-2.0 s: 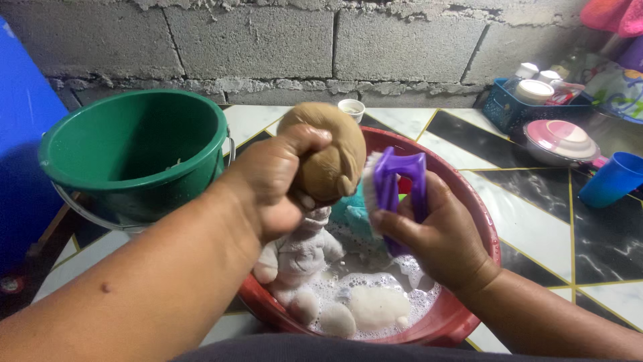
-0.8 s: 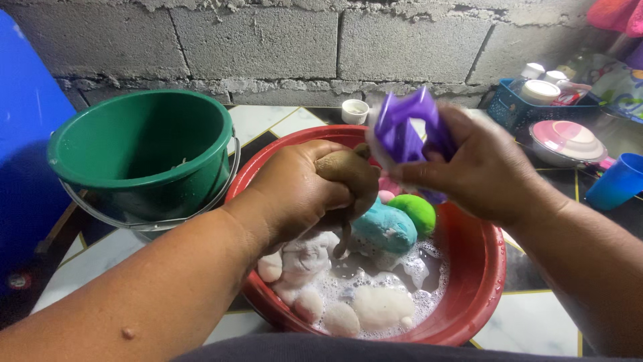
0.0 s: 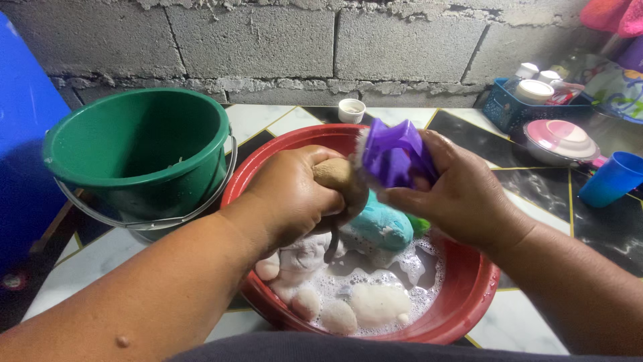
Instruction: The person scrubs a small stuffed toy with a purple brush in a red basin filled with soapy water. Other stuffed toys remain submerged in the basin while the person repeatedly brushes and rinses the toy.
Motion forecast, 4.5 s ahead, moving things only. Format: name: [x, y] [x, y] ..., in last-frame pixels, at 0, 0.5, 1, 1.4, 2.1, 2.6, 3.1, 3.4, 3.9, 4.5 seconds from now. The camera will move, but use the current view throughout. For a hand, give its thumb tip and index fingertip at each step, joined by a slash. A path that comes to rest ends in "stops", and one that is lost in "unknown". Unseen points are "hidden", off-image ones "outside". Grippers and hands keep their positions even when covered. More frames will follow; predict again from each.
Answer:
tan plush monkey toy: [340, 186] [342, 191] [335, 175] [332, 144] [340, 145] [340, 149] [344, 154] [337, 153] [333, 149] [336, 160]
purple scrub brush: [395, 159] [391, 156] [407, 153] [411, 163] [424, 134] [420, 133] [425, 144] [427, 150] [426, 142] [407, 131]
left hand: [339, 207]/[355, 176] [341, 214]/[356, 199] [333, 188]/[345, 158] [330, 146]/[344, 115] [347, 145]/[370, 124] [344, 154]/[362, 129] [347, 156]/[363, 129] [337, 157]/[351, 127] [331, 149]/[340, 113] [347, 170]/[359, 140]
right hand: [381, 200]/[390, 151] [379, 201]/[389, 142] [390, 179]/[396, 141] [394, 188]/[412, 153] [406, 152]/[407, 106] [401, 163]/[411, 127] [406, 169]/[407, 117] [415, 167]/[410, 126] [415, 162]/[409, 128] [396, 160]/[398, 123]

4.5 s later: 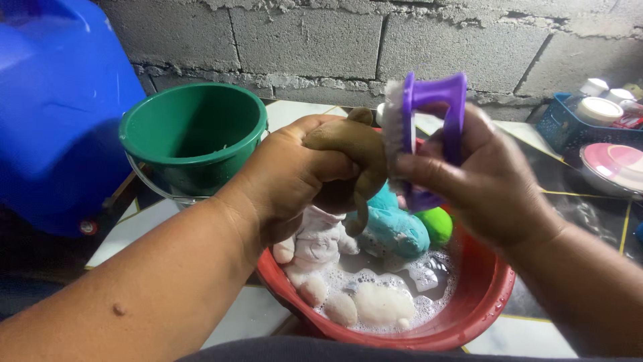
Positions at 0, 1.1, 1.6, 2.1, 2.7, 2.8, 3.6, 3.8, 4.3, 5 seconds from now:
tan plush monkey toy: [349, 159] [348, 159] [349, 156] [347, 166] [339, 164] [340, 168] [375, 162] [352, 162] [338, 169] [336, 167]
purple scrub brush: [424, 139] [426, 143] [429, 138] [422, 148] [412, 176] [422, 160] [401, 217] [393, 159] [396, 147] [399, 189]
left hand: [357, 169]/[373, 143] [353, 168]/[371, 139] [355, 161]/[362, 121] [352, 170]/[372, 142] [334, 168]/[351, 131] [340, 176]/[361, 149] [372, 180]/[345, 128] [387, 171]/[386, 160] [374, 187]/[373, 178] [356, 181]/[340, 155]
right hand: [408, 165]/[418, 131] [408, 161]/[411, 114] [410, 157]/[411, 110] [407, 170]/[419, 130] [395, 194]/[409, 156] [406, 176]/[416, 144] [377, 210]/[374, 172] [381, 218]/[380, 165] [376, 182]/[397, 122] [378, 214]/[392, 179]

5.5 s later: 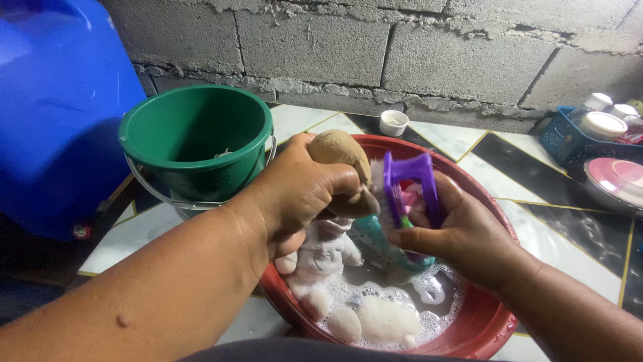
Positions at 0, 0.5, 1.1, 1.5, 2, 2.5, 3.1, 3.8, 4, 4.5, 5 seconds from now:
tan plush monkey toy: [342, 171] [344, 172] [346, 172] [351, 184] [352, 181] [355, 184] [363, 207] [367, 203] [365, 197] [365, 192] [366, 186]
purple scrub brush: [407, 201] [411, 191] [411, 178] [400, 159] [404, 161] [411, 164] [414, 143] [423, 160] [434, 131] [436, 154] [430, 162]
left hand: [360, 178]/[352, 148] [359, 184]/[351, 152] [373, 183]/[369, 152] [380, 206]/[390, 194] [379, 202]/[387, 182] [374, 209]/[389, 188] [379, 223]/[386, 210] [367, 221]/[386, 178] [388, 211]/[398, 195] [365, 195]/[400, 166] [365, 188]/[390, 158]
right hand: [399, 241]/[399, 186] [399, 231]/[397, 168] [398, 217]/[400, 177] [393, 213]/[397, 154] [400, 211]/[414, 159] [409, 211]/[416, 153] [405, 203]/[400, 127] [417, 204]/[426, 154] [434, 188]/[428, 123] [427, 192]/[420, 137] [423, 208]/[428, 164]

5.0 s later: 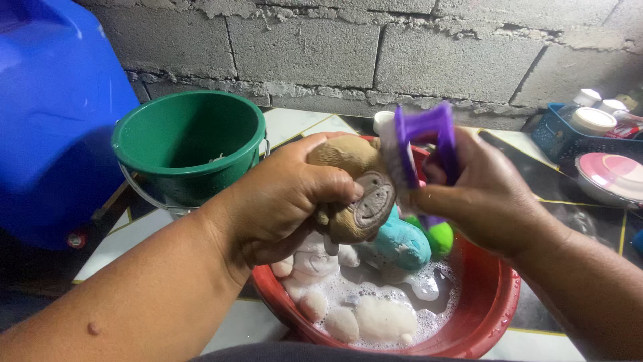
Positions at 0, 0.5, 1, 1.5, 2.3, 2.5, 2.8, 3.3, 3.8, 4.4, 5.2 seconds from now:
tan plush monkey toy: [354, 187] [348, 184] [348, 187] [341, 171] [340, 156] [333, 153] [329, 150] [324, 151] [334, 168] [339, 168] [332, 159]
purple scrub brush: [419, 161] [417, 142] [430, 115] [413, 145] [415, 179] [421, 183] [407, 189] [413, 184] [411, 149] [399, 148] [389, 149]
left hand: [352, 188]/[377, 158] [346, 188]/[373, 159] [346, 192]/[379, 167] [336, 170]/[362, 139] [332, 139]/[355, 131] [324, 134]/[351, 133] [320, 130]/[342, 128] [311, 133]/[332, 124] [326, 146]/[348, 148] [355, 143]/[374, 148] [328, 132]/[351, 148]
right hand: [414, 207]/[418, 163] [413, 185]/[421, 132] [408, 165]/[421, 105] [396, 185]/[429, 155] [398, 194]/[394, 155] [405, 195]/[398, 157] [389, 221]/[397, 171] [392, 214]/[393, 174] [391, 189]/[407, 139] [385, 194]/[403, 144] [372, 196]/[387, 140]

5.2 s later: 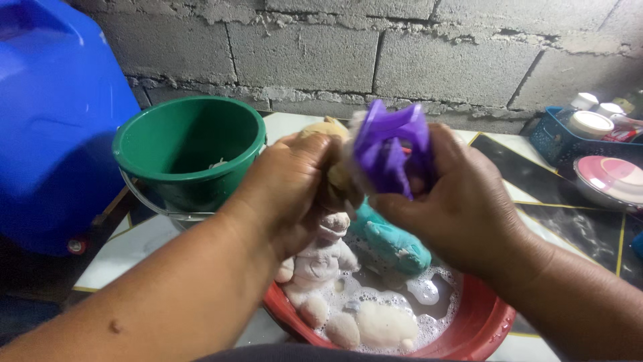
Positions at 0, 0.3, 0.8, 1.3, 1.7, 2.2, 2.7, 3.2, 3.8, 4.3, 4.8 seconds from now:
tan plush monkey toy: [334, 163] [319, 155] [325, 154] [323, 161] [325, 156] [331, 158] [329, 159] [331, 167] [348, 186] [346, 199] [345, 194]
purple scrub brush: [390, 153] [394, 176] [402, 159] [384, 172] [398, 166] [404, 169] [404, 175] [403, 165] [399, 122] [381, 144] [393, 152]
left hand: [329, 136]/[352, 152] [309, 131]/[325, 128] [302, 129]/[317, 137] [310, 129]/[336, 128] [303, 126]/[337, 125] [315, 124]/[338, 126] [311, 113]/[339, 132] [338, 161]/[351, 138] [368, 187]/[362, 164] [370, 207]/[372, 190] [368, 194]/[362, 183]
right hand: [373, 200]/[388, 144] [377, 220]/[394, 168] [388, 209]/[416, 158] [372, 218]/[393, 150] [382, 214]/[402, 159] [381, 216]/[401, 179] [384, 212]/[405, 177] [391, 210]/[396, 164] [388, 186]/[403, 122] [383, 203]/[390, 133] [391, 203]/[403, 148]

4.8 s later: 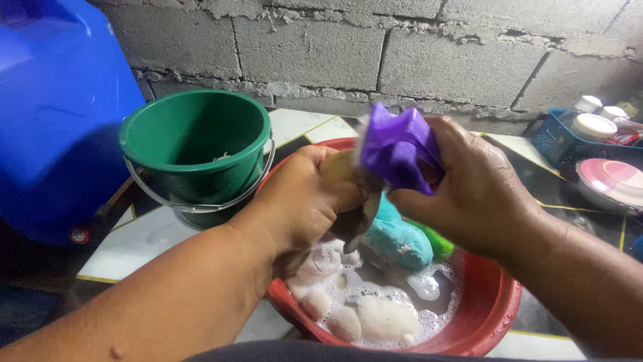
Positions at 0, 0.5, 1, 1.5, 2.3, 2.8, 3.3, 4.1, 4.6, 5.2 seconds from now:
tan plush monkey toy: [350, 191] [343, 179] [336, 169] [336, 160] [338, 181] [344, 171] [344, 161] [329, 156] [364, 166] [345, 186]
purple scrub brush: [398, 151] [411, 155] [409, 170] [415, 176] [417, 184] [426, 170] [441, 141] [405, 180] [432, 174] [383, 154]
left hand: [373, 192]/[367, 180] [343, 172]/[357, 164] [336, 157]/[349, 157] [315, 135]/[338, 138] [333, 169]/[359, 155] [337, 153]/[367, 126] [331, 135]/[371, 134] [320, 112]/[344, 116] [368, 182]/[371, 128] [376, 205]/[360, 193]
right hand: [395, 202]/[408, 147] [392, 201]/[419, 150] [397, 215]/[422, 167] [398, 218]/[418, 168] [403, 221]/[399, 168] [413, 197]/[414, 154] [423, 172]/[427, 122] [392, 217]/[401, 168] [431, 207]/[409, 165] [389, 203]/[389, 136]

